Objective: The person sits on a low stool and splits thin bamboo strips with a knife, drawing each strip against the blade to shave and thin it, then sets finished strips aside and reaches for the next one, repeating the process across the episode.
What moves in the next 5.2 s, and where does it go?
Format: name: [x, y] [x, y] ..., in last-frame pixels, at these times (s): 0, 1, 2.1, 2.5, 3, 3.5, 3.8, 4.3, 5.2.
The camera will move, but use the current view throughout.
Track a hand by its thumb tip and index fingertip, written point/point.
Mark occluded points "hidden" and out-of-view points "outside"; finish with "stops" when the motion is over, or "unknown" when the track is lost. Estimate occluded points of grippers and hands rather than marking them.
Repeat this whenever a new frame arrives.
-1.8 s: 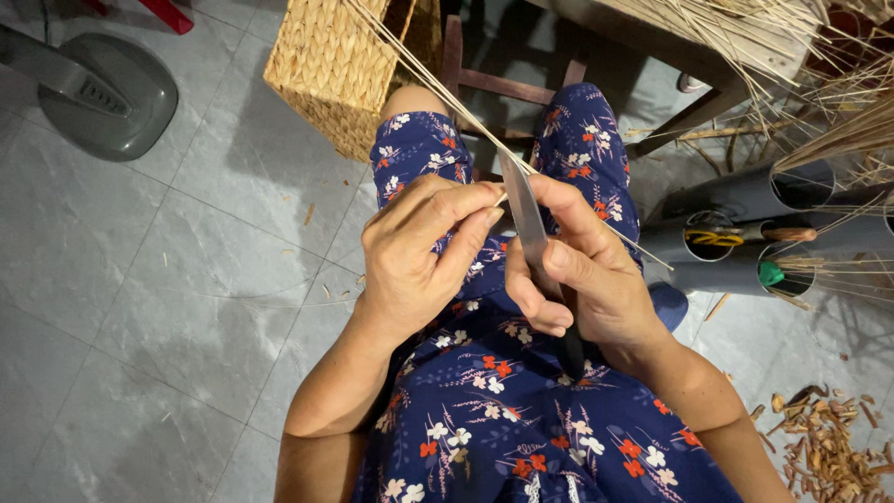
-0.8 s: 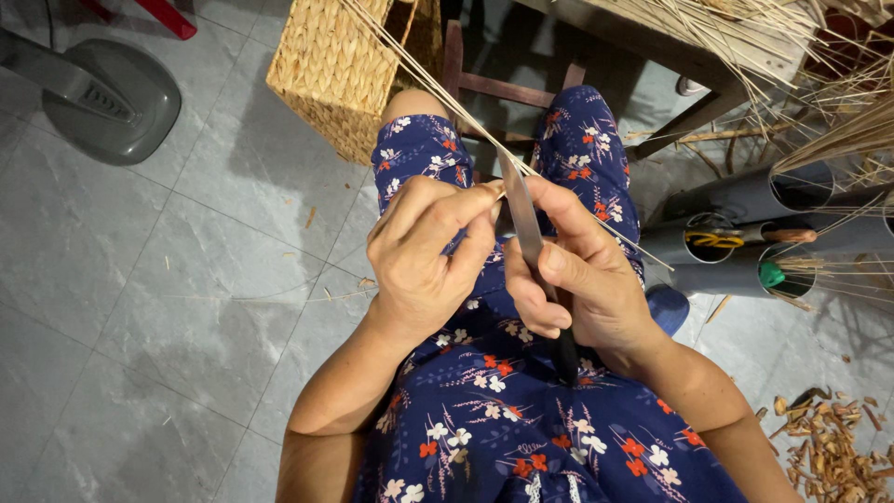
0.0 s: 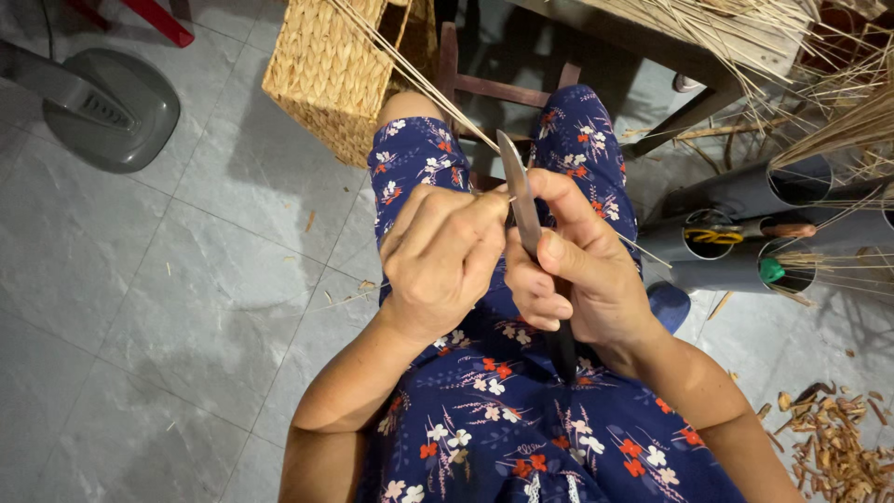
black-handled knife: [534, 251] [523, 242] [549, 224] [537, 236] [561, 246] [518, 255] [546, 242] [533, 247] [502, 255]
thin bamboo strip: [508, 200] [491, 185] [489, 184] [490, 183] [496, 210] [485, 200] stops
left hand: [495, 206]/[499, 189] [483, 200]/[491, 188] [475, 196]/[494, 187] [478, 193]/[493, 183] [475, 225]/[490, 187] [475, 210]/[483, 201] [461, 207]/[456, 200] stops
right hand: [551, 235]/[515, 179] [534, 204]/[511, 178] [557, 188]/[534, 161] [544, 203]/[513, 180] [583, 223]/[544, 179] [522, 224]/[495, 188] [556, 218]/[525, 174] [533, 220]/[509, 186] [508, 224]/[485, 196]

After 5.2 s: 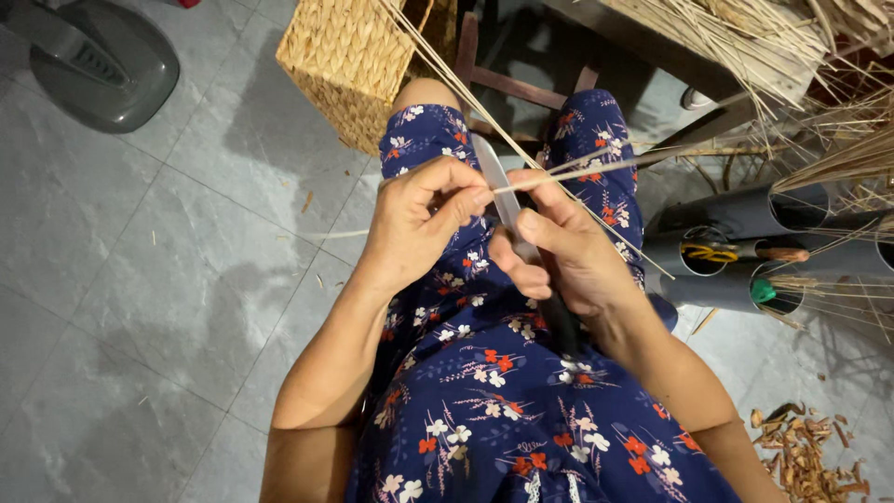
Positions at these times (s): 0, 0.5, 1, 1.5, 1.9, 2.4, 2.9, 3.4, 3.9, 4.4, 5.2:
black-handled knife: [522, 243] [526, 241] [548, 231] [557, 199] [546, 217] [545, 231] [533, 241] [534, 240] [534, 247] [546, 239] [541, 240]
thin bamboo strip: [503, 189] [506, 186] [516, 180] [505, 165] [508, 170] [494, 193] [496, 198] stops
left hand: [481, 192]/[482, 190] [490, 193]/[489, 193] [495, 187]/[500, 183] [489, 171]/[495, 175] [491, 177]/[498, 178] [478, 199]/[481, 205] [478, 200]/[482, 209] [474, 199]/[476, 209] [478, 206]/[481, 213] stops
right hand: [533, 212]/[510, 182] [532, 211]/[507, 185] [545, 198]/[527, 171] [561, 172]/[545, 155] [543, 182]/[526, 171] [540, 203]/[521, 182] [532, 210]/[513, 190] [542, 208]/[519, 186] [542, 216]/[519, 198] [541, 212]/[523, 195] [546, 211]/[524, 190]

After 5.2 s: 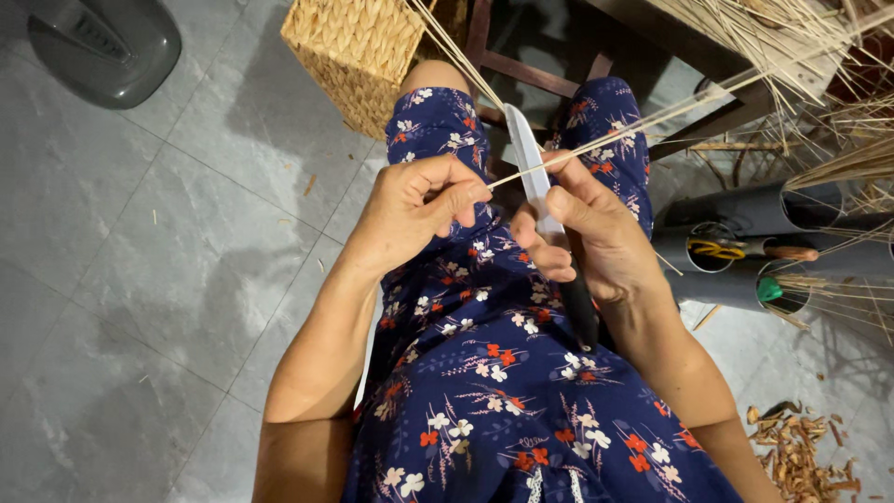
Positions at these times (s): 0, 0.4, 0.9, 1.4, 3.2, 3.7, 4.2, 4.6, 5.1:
black-handled knife: [549, 224] [528, 241] [532, 235] [535, 226] [505, 241] [517, 239] [510, 68] [579, 13] outside
thin bamboo strip: [503, 180] [508, 190] [505, 184] [522, 176] [324, 32] [317, 32] [303, 32] [242, 26] outside
left hand: [477, 187]/[482, 197] [486, 190]/[488, 198] [479, 189]/[482, 197] [471, 170]/[462, 141] unknown
right hand: [556, 192]/[533, 169] [535, 202]/[511, 186] [537, 200]/[513, 183] [533, 194]/[516, 181] [446, 192]/[440, 182] [459, 179]/[452, 168] [490, 81]/outside [565, 33]/outside outside

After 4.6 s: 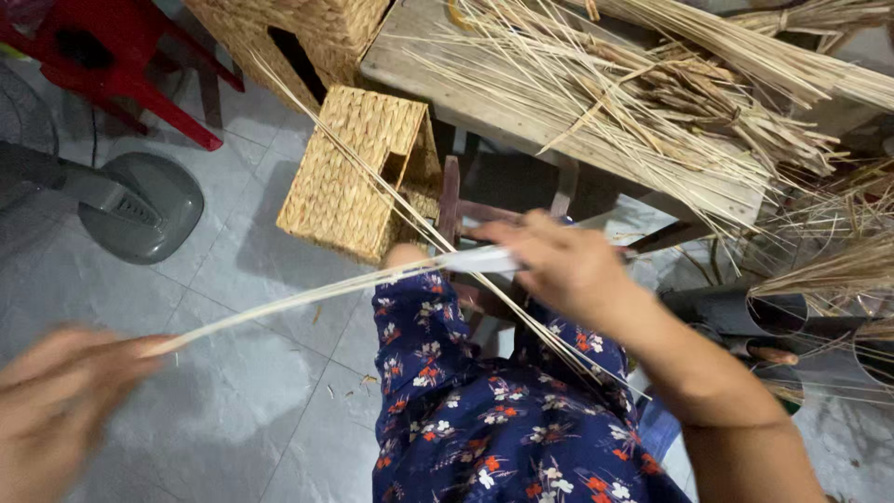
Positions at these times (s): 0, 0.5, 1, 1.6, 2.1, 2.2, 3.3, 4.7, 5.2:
black-handled knife: [524, 257] [687, 194] [628, 35] [625, 35] [571, 185] [543, 242] [547, 266] [672, 394] [626, 395]
thin bamboo strip: [300, 298] [269, 222] hidden hidden hidden hidden hidden hidden hidden
thin bamboo strip: hidden hidden hidden hidden hidden hidden [435, 188] [564, 240] [193, 371]
left hand: [153, 358]/[175, 345] [73, 266]/[85, 252] outside [374, 259]/[377, 247] [420, 277]/[425, 263] [432, 270]/[436, 257] [419, 279]/[426, 267] [469, 351]/[467, 321] [457, 386]/[476, 374]
right hand: [518, 261]/[491, 233] [658, 195]/[663, 184] [601, 19]/[595, 23] [602, 24]/[618, 18] [561, 181]/[556, 183] [524, 246]/[523, 240] [524, 265]/[530, 262] [665, 389]/[656, 371] [602, 399]/[606, 388]

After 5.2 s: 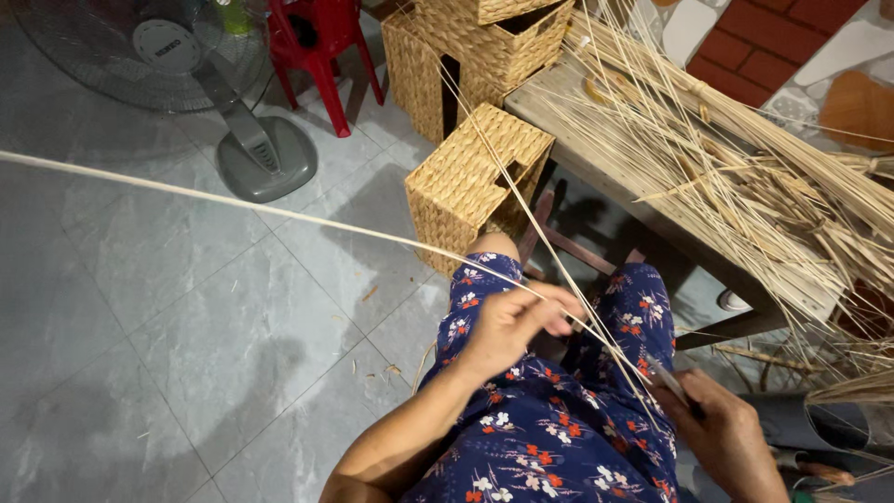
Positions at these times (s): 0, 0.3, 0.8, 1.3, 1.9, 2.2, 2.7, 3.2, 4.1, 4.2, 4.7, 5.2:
black-handled knife: [687, 401] [739, 399] [804, 416] [688, 396] [679, 371] [628, 376] [626, 374] [615, 384] [611, 385] stops
thin bamboo strip: [335, 225] [369, 233] [442, 266] [457, 338] [468, 354] [446, 370] [464, 370] [471, 362] [475, 391] [476, 392] [581, 345] [582, 343]
left hand: [555, 304]/[572, 302] [509, 276]/[526, 272] [461, 271]/[473, 269] [512, 345]/[521, 335] [560, 334]/[573, 320] [536, 315]/[550, 305] [561, 338]/[571, 326] [568, 345]/[574, 331] stops
right hand: [661, 399]/[668, 391] [727, 392]/[737, 390] [768, 401]/[787, 404] [672, 388]/[684, 377] [649, 351]/[633, 338] [650, 361]/[607, 345] [652, 373]/[609, 314] [644, 380]/[593, 330] [635, 380]/[589, 333] [635, 381]/[589, 336] stops

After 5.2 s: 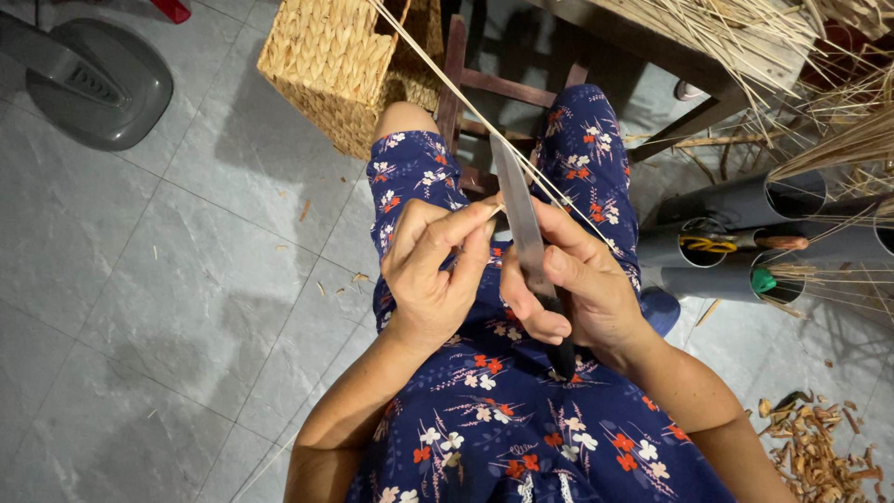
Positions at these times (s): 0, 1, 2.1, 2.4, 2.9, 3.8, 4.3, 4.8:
black-handled knife: [531, 256] [515, 254] [538, 235] [520, 246] [517, 246] [518, 234] [539, 221] [521, 239]
right hand: [555, 250]/[503, 197] [536, 251]/[497, 201] [564, 228]/[510, 188] [542, 242]/[502, 190] [534, 235]/[499, 188] [536, 212]/[506, 185] [558, 203]/[529, 177] [537, 213]/[514, 201]

